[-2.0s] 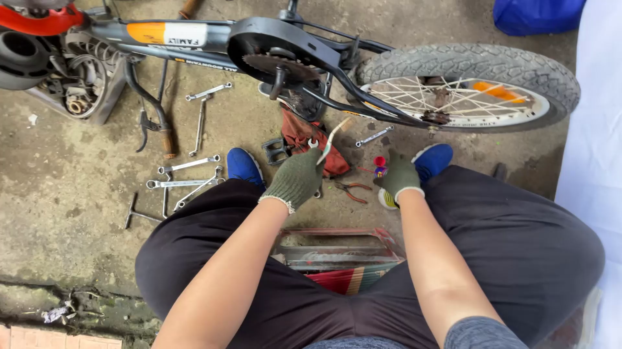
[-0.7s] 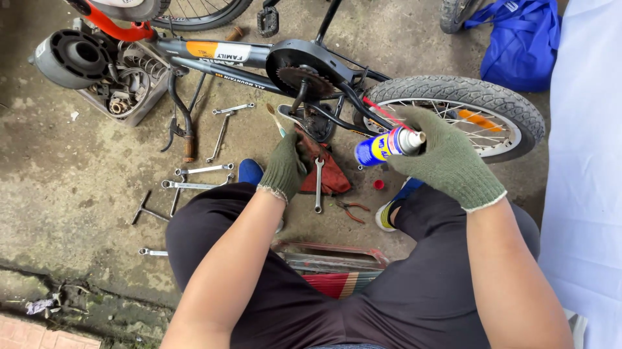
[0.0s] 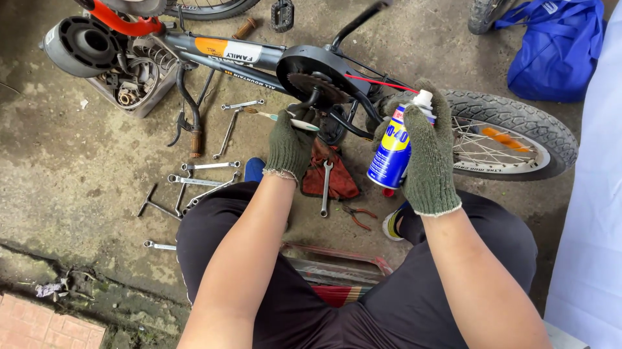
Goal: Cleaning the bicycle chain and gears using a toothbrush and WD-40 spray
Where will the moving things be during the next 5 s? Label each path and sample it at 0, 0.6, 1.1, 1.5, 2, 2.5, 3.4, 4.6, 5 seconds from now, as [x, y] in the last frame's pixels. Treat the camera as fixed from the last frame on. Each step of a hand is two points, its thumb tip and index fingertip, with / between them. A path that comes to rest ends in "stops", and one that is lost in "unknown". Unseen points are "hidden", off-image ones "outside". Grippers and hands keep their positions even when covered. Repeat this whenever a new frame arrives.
toothbrush: [281, 118] [266, 87] [298, 83] [303, 86] [306, 84] stops
WD-40 spray can with red straw: [398, 145] [396, 149] [392, 144] [386, 148] [371, 154] [356, 156] stops
bicycle crank with chainring: [315, 94] [316, 91] [317, 85] [318, 88] [322, 87] stops
left hand: [288, 108]/[294, 107] [286, 89]/[285, 83] [314, 96]/[308, 85] [324, 103]/[318, 88] [324, 103]/[321, 84] [326, 104]/[320, 88] [325, 106]/[324, 87] stops
right hand: [413, 107]/[428, 90] [382, 130]/[417, 92] [374, 136]/[407, 96] [367, 143]/[390, 106] [342, 144]/[361, 119] [333, 148]/[343, 125] stops

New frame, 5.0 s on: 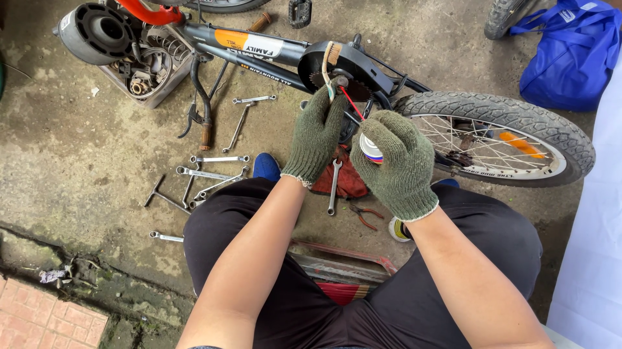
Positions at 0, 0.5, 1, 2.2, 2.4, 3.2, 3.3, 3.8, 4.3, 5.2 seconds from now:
toothbrush: [327, 78] [326, 78] [327, 79] [328, 81] [328, 82] [325, 85] [324, 84] [330, 86] [337, 76] [346, 73]
WD-40 spray can with red straw: [372, 150] [369, 150] [371, 153] [384, 163] [405, 177] [385, 188] [385, 187] [380, 188] [387, 191] [387, 191]
left hand: [345, 100]/[343, 82] [345, 102]/[341, 83] [343, 103]/[343, 79] [344, 102]/[343, 84] [346, 101]/[344, 83] [348, 102]/[342, 81] [348, 100]/[343, 84] [344, 105]/[347, 87] [354, 94]/[355, 73] [345, 82]/[350, 67]
right hand: [351, 139]/[363, 120] [351, 138]/[362, 121] [352, 142]/[359, 125] [366, 160]/[381, 133] [380, 169]/[408, 143] [376, 194]/[386, 167] [376, 192]/[387, 168] [373, 198]/[387, 170] [371, 149]/[377, 149] [339, 91]/[352, 91]

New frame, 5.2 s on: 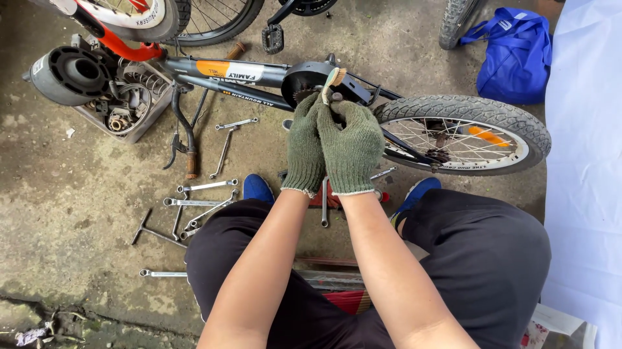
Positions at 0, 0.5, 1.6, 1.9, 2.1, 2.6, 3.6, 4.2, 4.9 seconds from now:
toothbrush: [326, 94] [345, 100] [374, 119] [372, 124] [378, 127] [375, 127] [372, 132] [374, 132] [370, 128]
left hand: [326, 102]/[328, 88] [339, 125]/[336, 100] [344, 122]/[348, 99] [345, 128]/[350, 103] [342, 133]/[349, 104] [345, 126]/[348, 104] [344, 129]/[346, 102] stops
right hand: [322, 111]/[334, 110] [323, 108]/[340, 104] [388, 132]/[376, 122] [380, 134]/[374, 127] [388, 141]/[381, 132] [386, 138]/[378, 133] [386, 139]/[383, 125] [391, 138]/[388, 126] [385, 128]/[382, 121]

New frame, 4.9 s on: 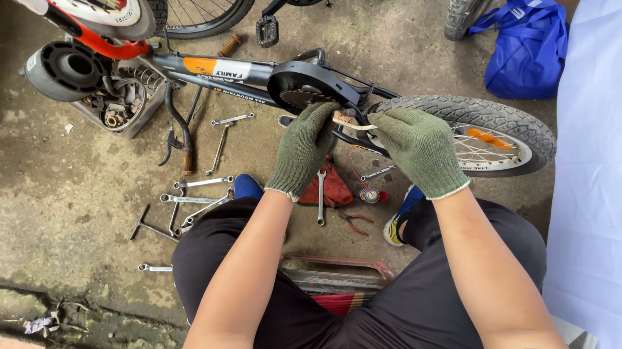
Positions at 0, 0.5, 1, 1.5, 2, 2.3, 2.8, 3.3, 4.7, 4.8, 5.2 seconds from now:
toothbrush: [361, 127] [363, 130] [366, 132] [363, 129] [361, 128] [366, 134] [363, 128] [404, 110] [377, 123] [368, 126] [344, 131]
left hand: [336, 130]/[336, 104] [336, 134]/[337, 106] [336, 134]/[337, 109] [331, 128]/[335, 109] [334, 132]/[335, 105] [334, 126]/[333, 103] [330, 128]/[332, 109] [337, 129]/[337, 106] [310, 115]/[306, 99] [310, 116]/[307, 101] [319, 120]/[321, 106]
right hand: [377, 128]/[373, 121] [380, 129]/[377, 123] [385, 132]/[382, 126] [382, 131]/[378, 122] [377, 130]/[374, 121] [382, 137]/[379, 129] [381, 129]/[378, 123] [402, 129]/[401, 115] [380, 143]/[375, 130] [367, 146]/[366, 127] [345, 149]/[350, 133]

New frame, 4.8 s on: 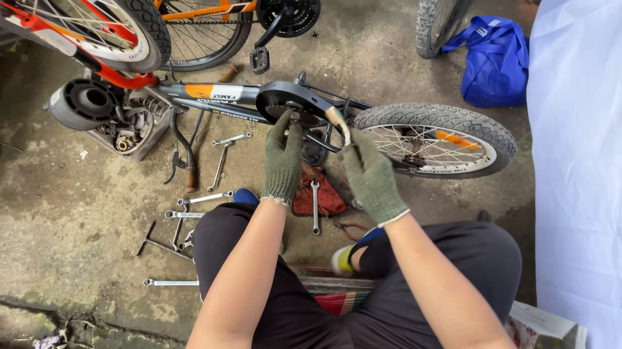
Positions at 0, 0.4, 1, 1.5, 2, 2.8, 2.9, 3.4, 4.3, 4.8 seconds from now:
toothbrush: [345, 130] [325, 136] [329, 130] [336, 134] [339, 133] [328, 132] [335, 139] [338, 141] [322, 133] [331, 133]
left hand: [295, 125]/[293, 112] [303, 127]/[304, 115] [301, 128]/[304, 115] [300, 123]/[302, 112] [303, 127]/[303, 116] [305, 126]/[306, 117] [303, 125]/[306, 116] [307, 130]/[308, 117] stops
right hand: [345, 147]/[344, 131] [327, 152]/[331, 137] [326, 145]/[331, 134] [335, 149]/[339, 139] [336, 151]/[343, 141] [325, 148]/[329, 137] [332, 155]/[336, 147] [335, 156]/[340, 145] [320, 148]/[325, 133] [328, 150]/[332, 139]

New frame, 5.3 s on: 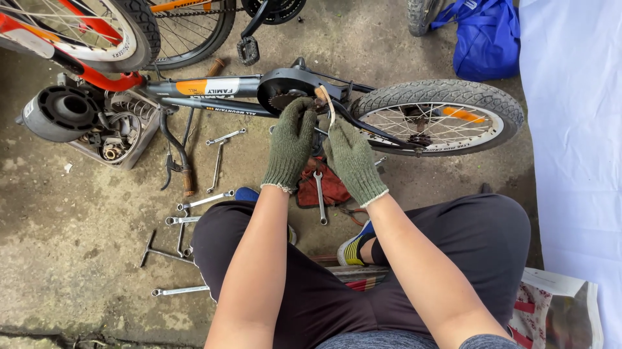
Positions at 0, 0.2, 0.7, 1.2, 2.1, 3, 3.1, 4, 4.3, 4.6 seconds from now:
toothbrush: [331, 110] [333, 118] [338, 112] [338, 121] [343, 121] [356, 112] [340, 129] [348, 118] [356, 119] [342, 123]
left hand: [312, 110]/[310, 100] [314, 110]/[312, 102] [315, 110]/[314, 101] [320, 115]/[318, 105] [324, 124]/[317, 102] [315, 117]/[316, 101] [317, 118]/[316, 101] [326, 121]/[319, 104] [326, 120]/[318, 104] [326, 124]/[322, 108]
right hand: [332, 129]/[323, 125] [333, 137]/[321, 136] [340, 128]/[329, 132] [336, 138]/[340, 125] [359, 124]/[355, 115] [374, 123]/[367, 110] [360, 139]/[351, 124] [348, 136]/[348, 128] [352, 138]/[354, 127] [342, 142]/[346, 135]

